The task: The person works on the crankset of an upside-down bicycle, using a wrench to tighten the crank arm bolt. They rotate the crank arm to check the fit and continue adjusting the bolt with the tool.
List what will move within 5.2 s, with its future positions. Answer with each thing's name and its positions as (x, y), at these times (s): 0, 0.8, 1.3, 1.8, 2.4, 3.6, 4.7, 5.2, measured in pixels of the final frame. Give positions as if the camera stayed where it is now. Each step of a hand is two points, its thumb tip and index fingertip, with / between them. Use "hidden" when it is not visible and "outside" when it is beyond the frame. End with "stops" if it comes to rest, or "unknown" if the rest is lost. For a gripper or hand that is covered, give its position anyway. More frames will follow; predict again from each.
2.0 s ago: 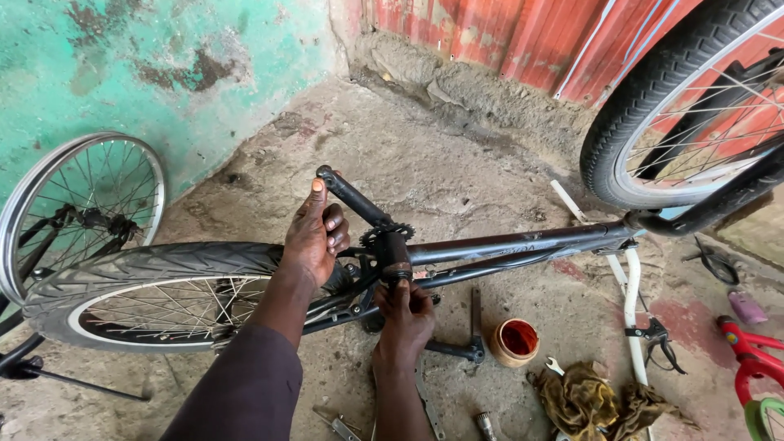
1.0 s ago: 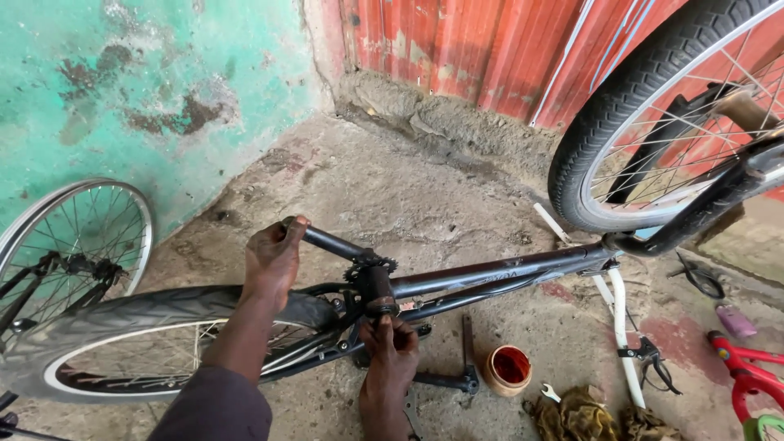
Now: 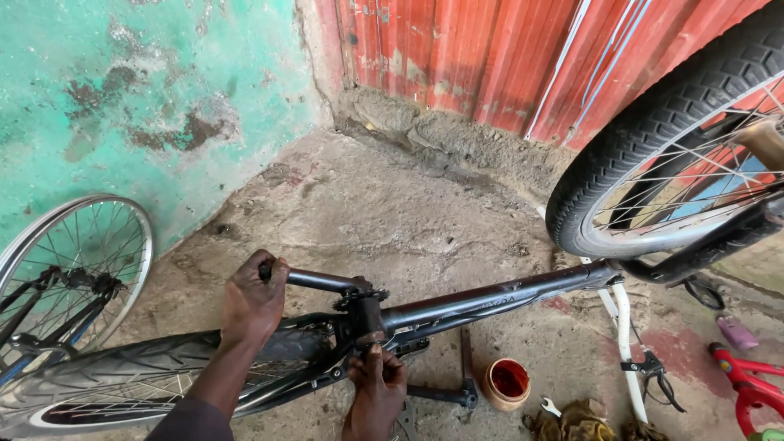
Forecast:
right hand: (379, 352)/(378, 355) (379, 363)/(378, 363) (380, 357)/(386, 352) (372, 362)/(382, 356) (367, 356)/(379, 354) (371, 365)/(372, 353) (387, 357)/(380, 355) (395, 357)/(388, 359)

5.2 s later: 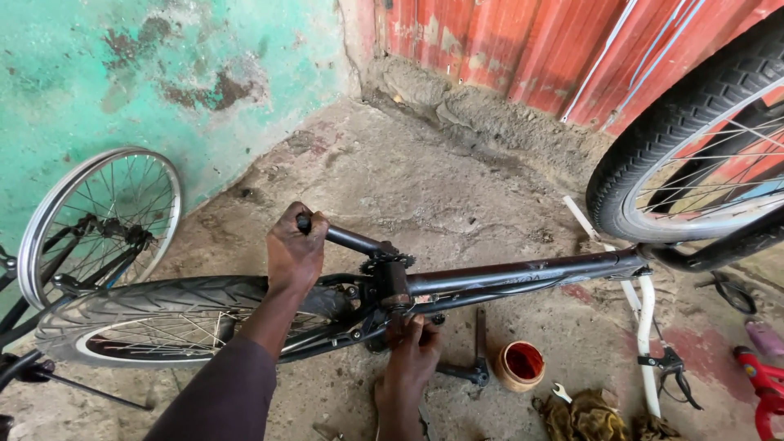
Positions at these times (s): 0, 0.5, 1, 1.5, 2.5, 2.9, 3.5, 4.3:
left hand: (330, 225)/(319, 227) (329, 224)/(320, 226) (326, 222)/(313, 220) (331, 221)/(320, 226) (326, 220)/(312, 216) (328, 220)/(317, 227) (327, 219)/(317, 227) (333, 206)/(325, 217)
right hand: (422, 320)/(415, 322) (419, 317)/(393, 323) (409, 310)/(404, 318) (408, 310)/(390, 309) (401, 314)/(412, 313) (382, 314)/(399, 312) (405, 310)/(403, 314) (422, 319)/(410, 318)

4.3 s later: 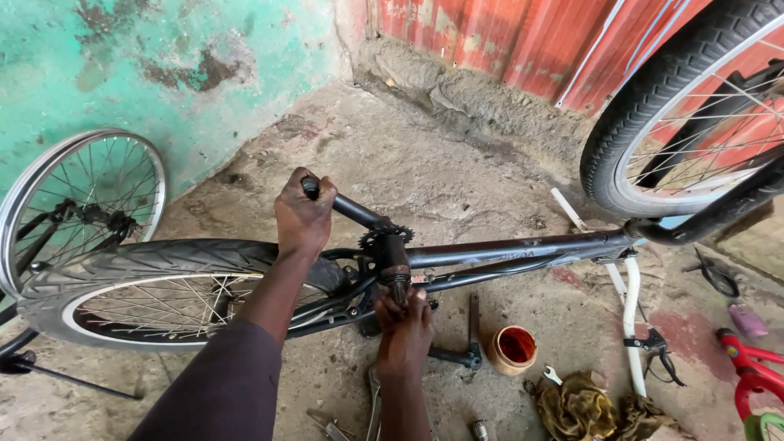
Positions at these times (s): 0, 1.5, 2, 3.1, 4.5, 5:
adjustable wrench: (374, 404) (386, 382) (389, 356) (367, 398) stops
flat steel spanner: (420, 398) (420, 398) (420, 398) (413, 381) (398, 398) (398, 398)
right hand: (420, 296)/(408, 296) (373, 397)/(371, 415) (391, 355)/(372, 374) (422, 414)/(424, 420) (371, 434)/(369, 437) outside

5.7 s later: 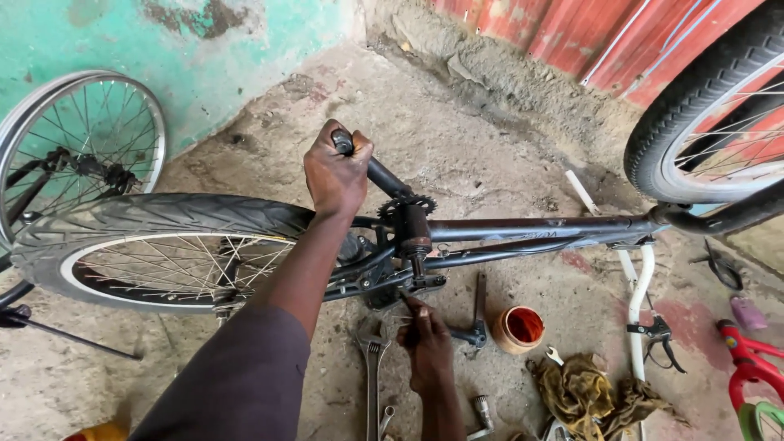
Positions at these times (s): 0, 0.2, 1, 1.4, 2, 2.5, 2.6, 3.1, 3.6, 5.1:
bunch of hex keys: (410, 306) (428, 311) (451, 308) (467, 301) (454, 283) (452, 270) (449, 267) stops
right hand: (420, 312)/(408, 302) (423, 312)/(422, 302) (445, 313)/(446, 290) (456, 298)/(461, 297) (443, 278)/(442, 276) (446, 260)/(444, 269) (443, 258)/(442, 268) (436, 255)/(437, 263) stops

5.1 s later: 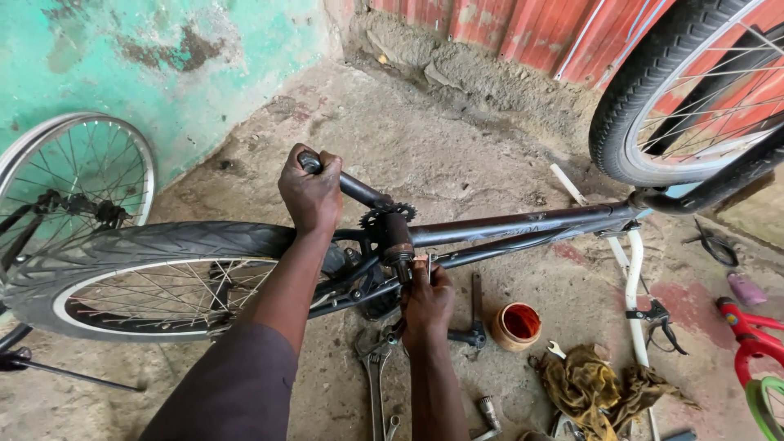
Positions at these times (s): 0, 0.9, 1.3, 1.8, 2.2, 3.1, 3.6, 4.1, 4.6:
bunch of hex keys: (429, 269) (428, 272) (430, 272) (425, 273) (424, 273) (426, 272) (432, 273) (439, 300) (433, 275)
left hand: (328, 157)/(324, 169) (340, 151)/(335, 166) (331, 146)/(326, 161) (336, 151)/(331, 166) (338, 153)/(333, 167) (334, 154)/(327, 170) (338, 148)/(330, 165) (345, 155)/(328, 157) (307, 160)/(312, 172)
right hand: (423, 263)/(416, 272) (418, 259)/(411, 268) (424, 264)/(415, 271) (419, 263)/(411, 268) (419, 264)/(414, 272) (419, 264)/(415, 276) (425, 273)/(423, 282) (432, 295)/(432, 295) (429, 269)/(423, 274)

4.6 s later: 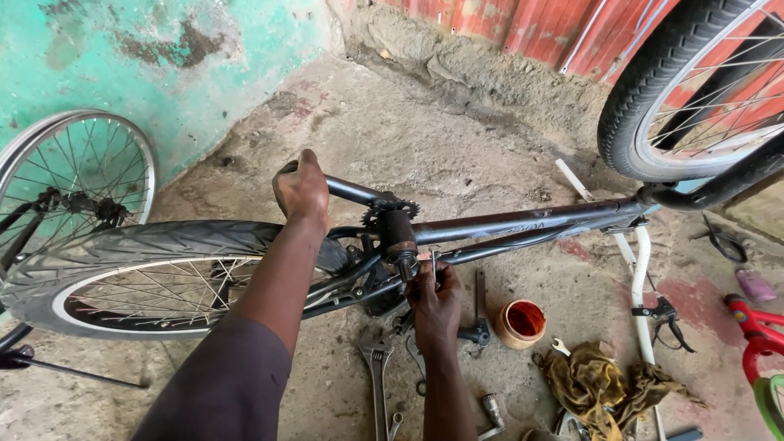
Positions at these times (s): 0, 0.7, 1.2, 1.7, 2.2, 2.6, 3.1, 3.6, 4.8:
black crank arm with chainring: (344, 189) (343, 189) (344, 190) (345, 192) (342, 190) (382, 169) (371, 178) (372, 176) (423, 155)
bunch of hex keys: (434, 271) (428, 269) (428, 269) (427, 273) (424, 271) (430, 266) (413, 274) (411, 273) (459, 269)
left hand: (306, 155)/(311, 168) (302, 156)/(308, 168) (304, 157)/(298, 171) (304, 157)/(294, 170) (306, 156)/(303, 167) (389, 134)/(380, 143) (370, 137)/(364, 151) (371, 140)/(362, 155) (419, 185)/(396, 193)
right hand: (430, 265)/(424, 269) (424, 262)/(414, 264) (423, 262)/(416, 266) (423, 265)/(418, 269) (419, 264)/(414, 270) (422, 261)/(411, 270) (398, 258)/(407, 270) (395, 262)/(403, 271) (453, 268)/(443, 267)

